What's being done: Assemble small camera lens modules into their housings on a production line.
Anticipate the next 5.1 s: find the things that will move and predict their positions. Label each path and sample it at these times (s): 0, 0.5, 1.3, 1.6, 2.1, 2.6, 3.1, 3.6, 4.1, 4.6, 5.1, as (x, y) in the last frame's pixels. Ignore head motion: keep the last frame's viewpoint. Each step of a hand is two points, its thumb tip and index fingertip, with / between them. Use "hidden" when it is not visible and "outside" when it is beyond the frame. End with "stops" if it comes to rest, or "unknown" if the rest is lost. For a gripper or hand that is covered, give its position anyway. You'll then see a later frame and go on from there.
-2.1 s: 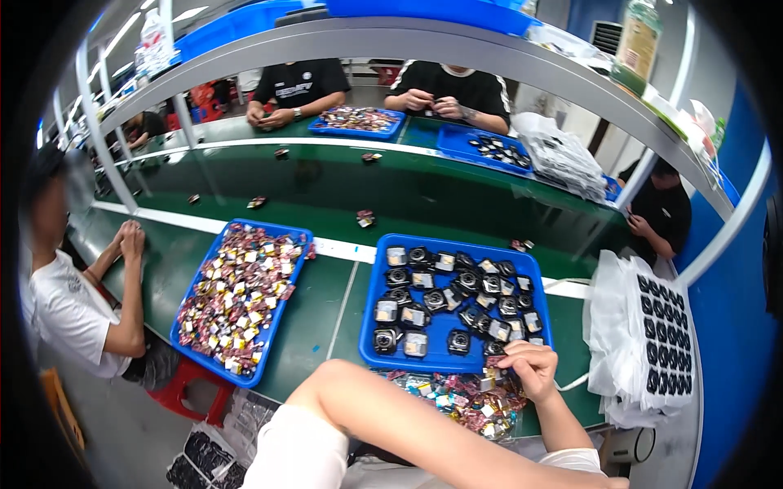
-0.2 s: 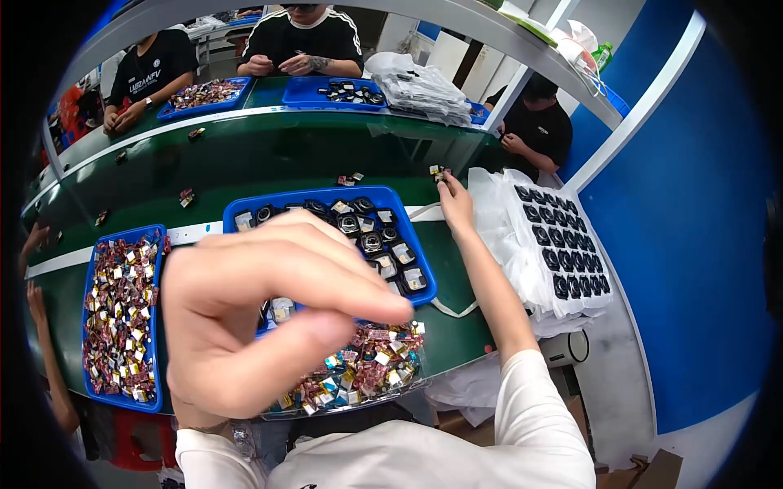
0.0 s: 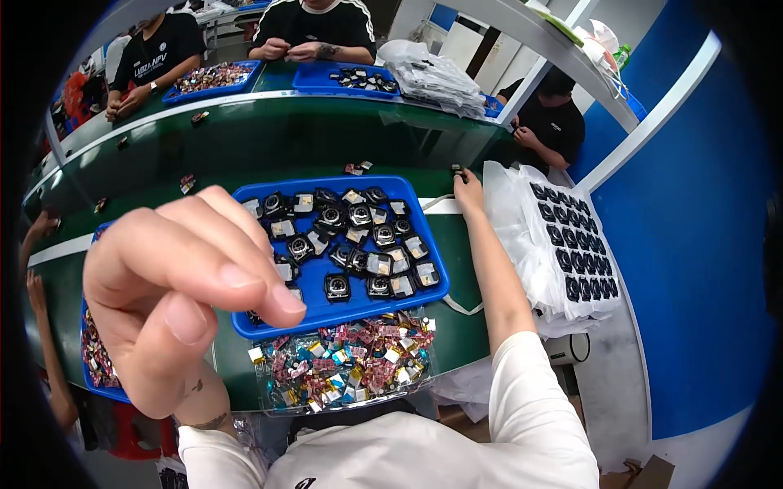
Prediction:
black housing with red board and battery: (458, 171) (440, 171) stops
red circuit board with battery: hidden hidden (353, 225) (360, 212) (379, 213) (383, 207) (367, 211) (331, 200) stops
left hand: (192, 323)/(237, 285) (128, 276)/(181, 241) (339, 216)/(344, 203) (348, 222)/(350, 194) (361, 206)/(358, 205) (373, 209)/(351, 201) (349, 219)/(356, 201) (353, 205)/(350, 208) (357, 201)/(357, 202) (348, 197)/(344, 197) (350, 198)/(348, 197)
right hand: (455, 175)/(461, 167) (385, 229)/(380, 218) (362, 214)/(356, 207) (384, 201)/(382, 184) (392, 214)/(398, 206) (402, 184)/(403, 176) (382, 192)/(372, 183) (382, 197)/(377, 182) (386, 183)/(382, 170) (373, 193)/(371, 191) (370, 193)/(363, 193)

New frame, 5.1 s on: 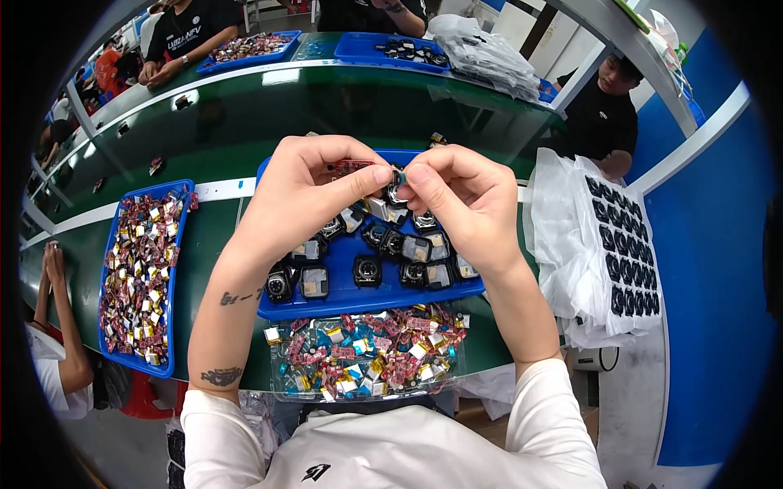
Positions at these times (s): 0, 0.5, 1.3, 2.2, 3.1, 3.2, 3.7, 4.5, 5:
red circuit board with battery: (367, 171) (338, 139) (346, 173) (335, 162) (338, 179) (338, 179) (344, 179) (392, 176) (401, 166)
black square housing: (367, 270) (367, 270) (367, 269) (388, 182) (386, 184) (386, 184) (391, 182) (401, 171) (409, 160)
left hand: (387, 176)/(386, 175) (355, 140)/(358, 138) (337, 154)/(339, 167) (370, 165)/(366, 168) (364, 176)/(354, 178) (365, 174)/(355, 177) (371, 170)/(360, 173) (381, 191)/(377, 187) (394, 180)/(392, 174)
right hand: (412, 172)/(404, 172) (359, 312)/(389, 299) (380, 280)/(373, 252) (386, 190)/(375, 157) (380, 190)/(378, 164) (380, 190)/(378, 164) (389, 175)/(386, 162) (411, 168)/(407, 150) (418, 163)/(419, 145)

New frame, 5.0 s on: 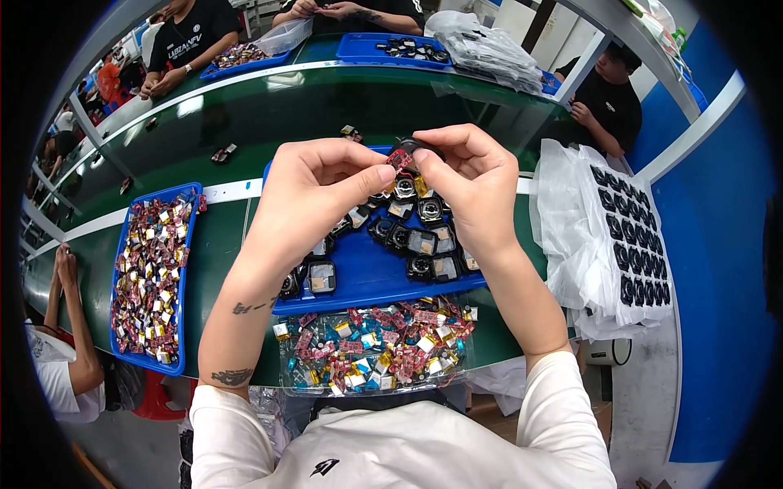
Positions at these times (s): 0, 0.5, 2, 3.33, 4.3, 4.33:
red circuit board with battery: (401, 160) (398, 154) (503, 147) stops
black square housing: (409, 154) (401, 154) (501, 147) stops
red circuit board with battery: hidden hidden (322, 341) (383, 189) (384, 181) (382, 180)
left hand: (392, 173)/(391, 168) (383, 161)/(348, 158) (338, 116)/(321, 167) (375, 205)/(365, 190) (401, 189)/(394, 181) (403, 189)/(394, 183)
right hand: (416, 155)/(416, 138) (403, 160)/(409, 144) (332, 339)/(328, 326) (394, 199)/(394, 189) (424, 179)/(412, 162) (423, 178)/(412, 162)

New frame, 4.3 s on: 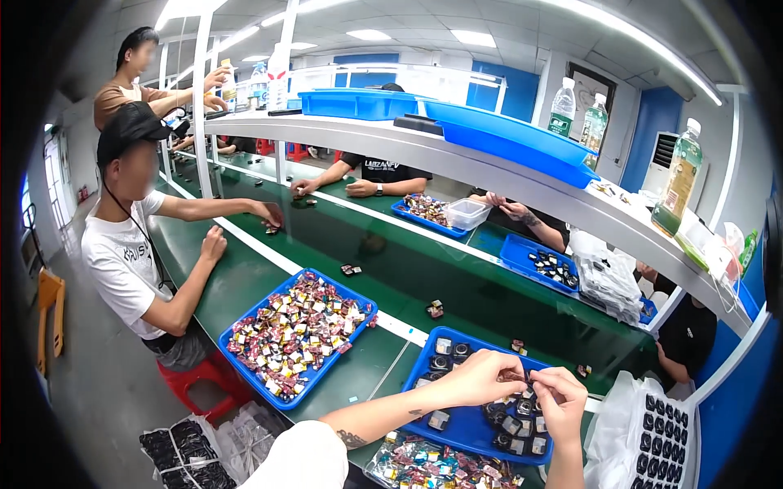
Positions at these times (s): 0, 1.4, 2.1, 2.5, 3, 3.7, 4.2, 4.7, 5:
red circuit board with battery: (514, 377) (509, 353) (510, 373) (513, 370) (526, 371) (524, 372) (541, 379) (547, 379) (552, 382)
black square housing: hidden (491, 403) (520, 388) (539, 378) (530, 377) (534, 375) (541, 376) (547, 376) (551, 381)
left hand: (523, 387)/(519, 380) (505, 355)/(501, 356) (495, 339)/(497, 342) (503, 362)/(498, 364) (521, 368)/(515, 370) (518, 363)/(515, 366) (523, 368)/(519, 366) (521, 378)/(516, 378) (528, 383)/(525, 381)
right hand: (536, 384)/(535, 372) (493, 402)/(498, 400) (469, 402)/(472, 384) (515, 373)/(512, 366) (532, 368)/(534, 362) (526, 374)/(531, 358) (534, 371)/(538, 359) (539, 369)/(545, 358) (537, 373)/(540, 363)

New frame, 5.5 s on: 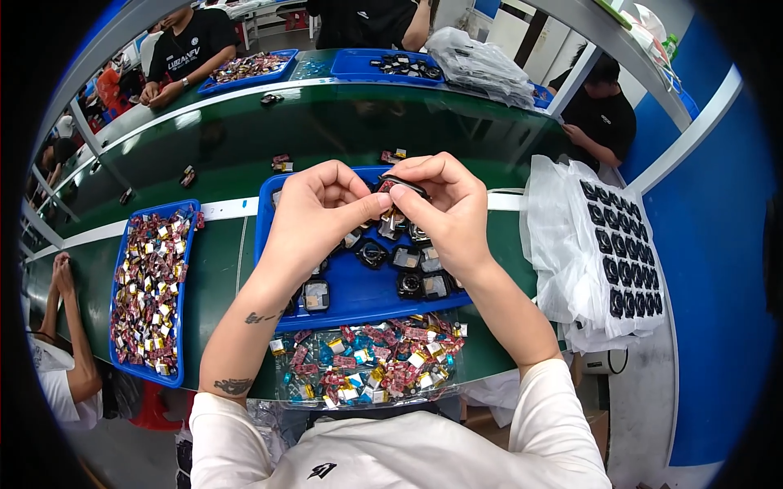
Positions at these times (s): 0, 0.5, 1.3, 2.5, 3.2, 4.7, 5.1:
red circuit board with battery: (388, 189) (426, 148) hidden (461, 169) stops
black square housing: (401, 189) (435, 143) (464, 135) (460, 169) stops
red circuit board with battery: hidden hidden hidden hidden (342, 335) (356, 211) (358, 208)
left hand: (386, 199)/(367, 199) (354, 167)/(333, 180) (246, 111)/(245, 146) (279, 125)/(277, 178) (338, 161)/(322, 197) (334, 211)/(333, 208) (346, 206)/(349, 189)
right hand: (396, 190)/(401, 178) (440, 138)/(440, 129) (453, 142)/(459, 131) (342, 340)/(323, 309) (342, 339)/(349, 326) (368, 221)/(369, 201) (374, 215)/(381, 198)

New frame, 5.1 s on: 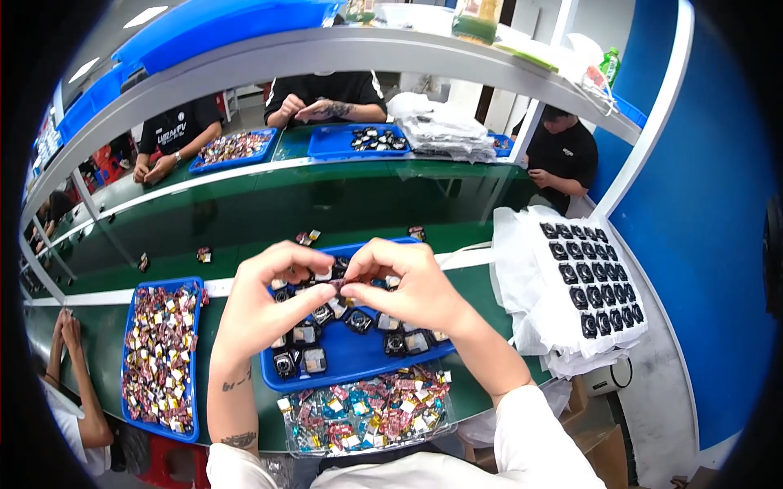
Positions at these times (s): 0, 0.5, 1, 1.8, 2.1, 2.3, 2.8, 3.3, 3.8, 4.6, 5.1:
red circuit board with battery: (336, 287) (347, 283) (324, 277) (305, 281) (311, 279) (318, 281) (303, 274) (302, 271) (308, 268) (306, 268) (343, 256)
black square housing: (357, 320) (357, 320) (357, 320) (357, 320) (357, 320) (357, 319) (355, 317) (350, 289) (339, 261) (336, 259) (346, 250)
left hand: (327, 286)/(328, 273) (336, 275)/(335, 258) (342, 275)/(341, 278) (338, 282)/(341, 279) (344, 285)/(344, 281) (347, 284)/(347, 282) (329, 274)/(328, 276) (326, 270)/(322, 276) (324, 261)/(324, 264) (323, 261)/(322, 256) (329, 265)/(324, 265)
right hand: (350, 291)/(354, 277) (361, 271)/(350, 258) (360, 276)/(359, 272) (360, 350)/(365, 340) (359, 384)/(357, 378) (350, 356)/(347, 357) (359, 330)/(361, 304) (338, 299)/(334, 287) (338, 263)/(335, 248) (338, 260)/(336, 247) (354, 247)/(353, 238)

